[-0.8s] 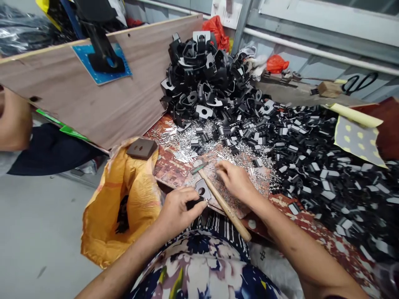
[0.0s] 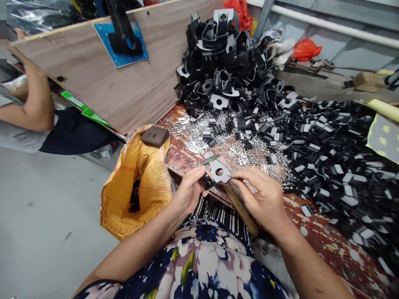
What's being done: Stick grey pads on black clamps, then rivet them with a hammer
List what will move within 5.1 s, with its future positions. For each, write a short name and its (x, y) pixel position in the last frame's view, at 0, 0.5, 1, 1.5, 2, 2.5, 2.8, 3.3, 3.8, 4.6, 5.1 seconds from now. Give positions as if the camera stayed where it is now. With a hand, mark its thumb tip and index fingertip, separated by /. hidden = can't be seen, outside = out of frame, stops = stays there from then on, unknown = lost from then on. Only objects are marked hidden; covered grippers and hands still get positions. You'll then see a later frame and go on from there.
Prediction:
wooden-handled hammer: (232, 195) (232, 195) (232, 195) (232, 195) (232, 195) (232, 195) (224, 183) (239, 179) (232, 179) (266, 194) (266, 194)
black clamp with grey pad: (215, 174) (219, 175) (217, 172) (221, 176) (222, 171) (222, 184) (185, 188) (192, 179) (192, 178) hidden hidden
black clamp with grey pad: (218, 101) (218, 101) (218, 101) (218, 101) (218, 101) (218, 101) (218, 101) (218, 101) (218, 101) (218, 101) (202, 173)
left hand: (207, 168)/(209, 177) (214, 174)/(212, 176) (212, 171)/(213, 171) (218, 177)/(217, 180) (219, 173)/(217, 176) (212, 189)/(215, 182) (184, 187)/(185, 177) (191, 173)/(196, 178) (190, 171)/(193, 181) (184, 183)/(185, 188) (206, 185)/(201, 189)
right hand: (237, 179)/(228, 178) (226, 183)/(217, 185) (223, 183)/(212, 174) (224, 188)/(211, 181) (225, 183)/(224, 182) (229, 185)/(229, 195) (222, 189)/(226, 188) (248, 189)/(240, 176) (238, 190)/(231, 174) (219, 113)/(213, 107) (215, 177)/(203, 172)

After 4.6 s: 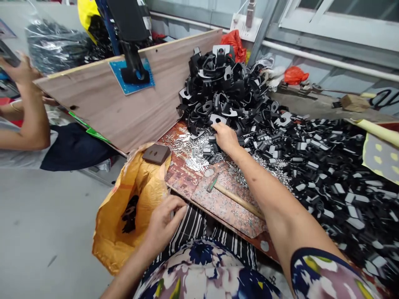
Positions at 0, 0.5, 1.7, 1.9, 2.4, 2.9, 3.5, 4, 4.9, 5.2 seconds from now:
black clamp with grey pad: (218, 120) (202, 194) (229, 216) (237, 228) (248, 227) (257, 229) (232, 215) (201, 201) (213, 213) (199, 228)
left hand: (184, 206)/(185, 211) (207, 207)/(202, 211) (225, 215)/(224, 214) (226, 220)/(224, 220) (228, 222)/(223, 220) (238, 227)/(229, 225) (222, 212)/(207, 223) (194, 197)/(194, 200) (209, 203)/(205, 208) (204, 227)/(197, 216)
right hand: (218, 132)/(213, 126) (216, 198)/(204, 193) (228, 203)/(219, 202) (228, 211)/(216, 208) (248, 223)/(238, 217) (289, 198)/(285, 198) (237, 190)/(230, 191) (225, 169)/(221, 173) (213, 216)/(205, 221) (211, 220)/(206, 225)

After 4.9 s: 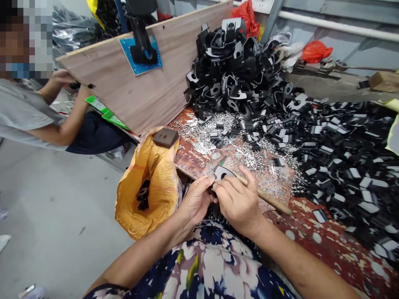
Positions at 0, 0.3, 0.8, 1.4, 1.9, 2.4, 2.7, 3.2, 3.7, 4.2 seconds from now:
wooden-handled hammer: (257, 192) (257, 192) (251, 187) (242, 177) (249, 183) stops
black clamp with grey pad: (220, 179) (206, 194) (200, 179) (200, 181) hidden hidden hidden hidden hidden hidden
black clamp with grey pad: hidden hidden hidden hidden hidden (256, 107) (227, 169) (220, 179) (235, 174) (234, 181)
left hand: (216, 178)/(212, 184) (211, 199)/(204, 191) (198, 173)/(200, 182) (196, 172)/(198, 183) (163, 175)/(163, 176) (207, 172)/(207, 171) (224, 165)/(222, 169) (214, 177)/(216, 181) (236, 180)/(234, 184) (235, 186)/(233, 189)
right hand: (219, 190)/(212, 194) (217, 194)/(212, 198) (253, 190)/(250, 183) (246, 189)/(240, 173) (254, 135)/(249, 137) (252, 116)/(248, 103) (230, 183)/(220, 179) (253, 122)/(245, 118) (242, 173)/(230, 170) (237, 189)/(228, 178)

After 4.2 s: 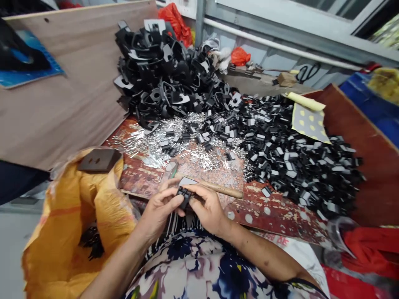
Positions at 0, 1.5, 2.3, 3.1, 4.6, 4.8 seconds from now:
black clamp with grey pad: (186, 192) (208, 195) (208, 197) (195, 195) (177, 194) (176, 200)
left hand: (186, 197)/(187, 200) (214, 208)/(202, 212) (206, 202)/(192, 212) (184, 192)/(185, 197) (178, 195)/(175, 200) (174, 201)/(171, 210)
right hand: (191, 199)/(178, 191) (218, 201)/(218, 202) (224, 192)/(222, 193) (239, 174)/(233, 175) (171, 211)/(173, 216) (173, 216)/(171, 218)

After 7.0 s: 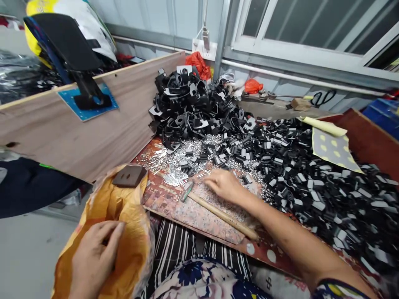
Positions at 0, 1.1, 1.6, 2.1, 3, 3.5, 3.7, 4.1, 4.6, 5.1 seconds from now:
black clamp with grey pad: hidden (204, 207) (203, 217) (215, 214) (187, 207) (196, 209) (202, 209) (176, 223) (155, 236) (151, 224)
left hand: (121, 225)/(122, 229) (196, 200)/(197, 193) (195, 219)/(197, 224) (218, 219)/(218, 220) (188, 215)/(185, 221) (198, 216)/(194, 222) (204, 211)/(198, 221) (182, 229)/(172, 244) (150, 244)/(147, 255) (145, 232)/(145, 236)

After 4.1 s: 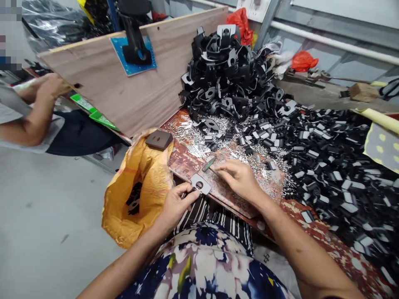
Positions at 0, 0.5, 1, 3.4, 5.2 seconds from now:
wooden-handled hammer: (218, 173) (218, 173) (218, 173) (238, 189) hidden
black clamp with grey pad: (198, 186) (181, 192) (177, 182) (189, 184) hidden
black clamp with grey pad: (211, 125) (211, 125) (211, 125) (211, 125) (207, 161)
left hand: (204, 192)/(193, 202) (177, 196)/(173, 204) (172, 187)/(170, 191) (191, 180)/(193, 184) (204, 184)/(203, 162)
right hand: (218, 175)/(213, 177) (198, 161)/(199, 166) (190, 154)/(188, 157) (244, 196)/(242, 192) (218, 153)/(211, 155)

